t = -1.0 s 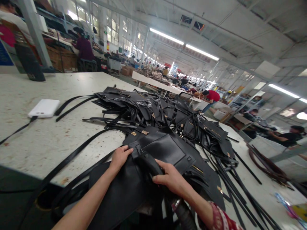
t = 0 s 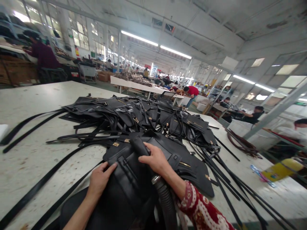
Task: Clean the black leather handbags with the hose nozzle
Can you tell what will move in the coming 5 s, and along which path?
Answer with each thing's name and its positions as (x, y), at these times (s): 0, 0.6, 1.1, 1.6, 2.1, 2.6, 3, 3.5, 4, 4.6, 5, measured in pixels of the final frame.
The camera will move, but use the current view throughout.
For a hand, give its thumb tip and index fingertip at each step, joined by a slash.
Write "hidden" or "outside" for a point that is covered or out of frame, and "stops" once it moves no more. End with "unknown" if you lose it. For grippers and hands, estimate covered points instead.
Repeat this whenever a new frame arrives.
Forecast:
black hose nozzle: (143, 151) (153, 132) (161, 140) (214, 174) (202, 207) (173, 207) (202, 178) (182, 153) (130, 172) (208, 164) (212, 172)
black leather handbag with gold zipper: (132, 176) (131, 177) (126, 172) (149, 145) (147, 156) (149, 156) (147, 160) (145, 166) (151, 161) (161, 163) (135, 107)
right hand: (141, 160)/(140, 147) (151, 132)/(151, 133) (158, 142)/(156, 135) (217, 191)/(208, 164) outside/(198, 196) outside/(172, 197) (206, 194)/(198, 171) (181, 154)/(179, 153) (125, 183)/(124, 170) (213, 187)/(206, 163) unknown

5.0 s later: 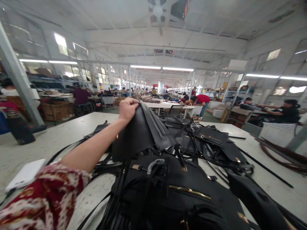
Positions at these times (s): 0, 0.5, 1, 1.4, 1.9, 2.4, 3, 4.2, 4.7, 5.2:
black hose nozzle: (236, 215) outside outside outside outside outside (244, 224) (203, 187) (167, 170) (173, 183)
black leather handbag with gold zipper: (140, 131) (116, 135) stops
black leather handbag with gold zipper: (177, 188) (176, 182) (177, 191) (177, 188) (169, 192) (172, 199) (170, 197) (163, 218) (161, 224) outside
left hand: (136, 106)/(137, 105) (157, 194)/(160, 176) (156, 221)/(162, 210) (167, 196)/(174, 190) (140, 198)/(152, 190) outside outside outside unknown

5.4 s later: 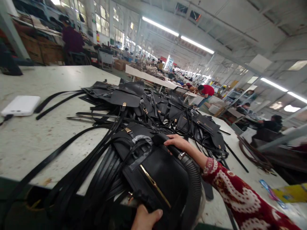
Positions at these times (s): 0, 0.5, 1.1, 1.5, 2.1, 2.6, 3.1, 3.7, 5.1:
black hose nozzle: (166, 141) (164, 144) (164, 188) (149, 193) (180, 158) (172, 139) (169, 140) (239, 229) (210, 229)
black leather handbag with gold zipper: (153, 174) (153, 174) (152, 172) (158, 168) (159, 178) (154, 173) (153, 173) (157, 160) (162, 154)
left hand: (162, 212)/(162, 201) (174, 214)/(172, 202) (140, 181)/(137, 174) (144, 195)/(139, 185) (154, 194)/(149, 190) (152, 197)/(147, 189) (153, 196)/(148, 184) (149, 170)/(151, 166) (157, 166)/(158, 164)
right hand: (166, 145)/(164, 143) (165, 147)/(161, 139) (171, 211)/(159, 178) (155, 222)/(144, 195) (180, 165)/(173, 152) (170, 143)/(167, 140) (167, 145)/(165, 141) outside/(228, 209) outside/(206, 213)

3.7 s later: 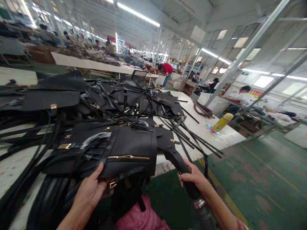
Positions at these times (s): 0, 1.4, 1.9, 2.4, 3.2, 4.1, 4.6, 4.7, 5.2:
black hose nozzle: (180, 165) (164, 177) (176, 167) (170, 169) (161, 150) (149, 146) (144, 138) (146, 141) (140, 148)
black leather handbag with gold zipper: (114, 152) (117, 144) (106, 147) (93, 150) (81, 159) stops
left hand: (105, 165)/(106, 160) (112, 157)/(113, 155) unknown
right hand: (180, 176)/(176, 157) (168, 191)/(163, 168) (177, 175)/(176, 161) (172, 182)/(171, 164) (157, 151)/(160, 140) (147, 150)/(145, 140) (141, 143)/(143, 132) (143, 147)/(144, 135) (138, 152)/(138, 145)

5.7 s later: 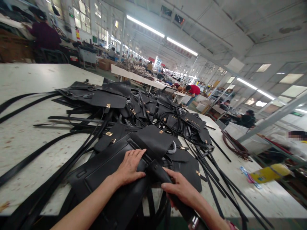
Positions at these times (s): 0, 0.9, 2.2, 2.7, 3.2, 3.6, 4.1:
black hose nozzle: (164, 178) (133, 135) hidden (105, 158) (167, 199) outside outside
black leather handbag with gold zipper: (122, 163) (112, 167) hidden (113, 173) (125, 171) stops
left hand: (142, 173)/(147, 150) (137, 174)/(139, 158) unknown
right hand: (162, 184)/(157, 167) (128, 132)/(129, 133) unknown

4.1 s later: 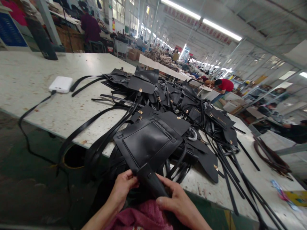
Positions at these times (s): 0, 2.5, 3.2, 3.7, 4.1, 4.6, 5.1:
black hose nozzle: (154, 184) (151, 128) (173, 130) (175, 134) (178, 137) (182, 141) (212, 170)
black leather handbag with gold zipper: (151, 141) (143, 140) (157, 137) (174, 129) (167, 145) (158, 143) (178, 105)
left hand: (142, 177)/(142, 175) (136, 121)/(140, 125) (156, 144)/(158, 144) (176, 108)/(174, 108) (165, 129)/(167, 127) (166, 140)/(165, 140) (176, 108)/(180, 105)
right hand: (157, 203)/(150, 178) (148, 131)/(152, 121) (167, 134)/(169, 124) unknown

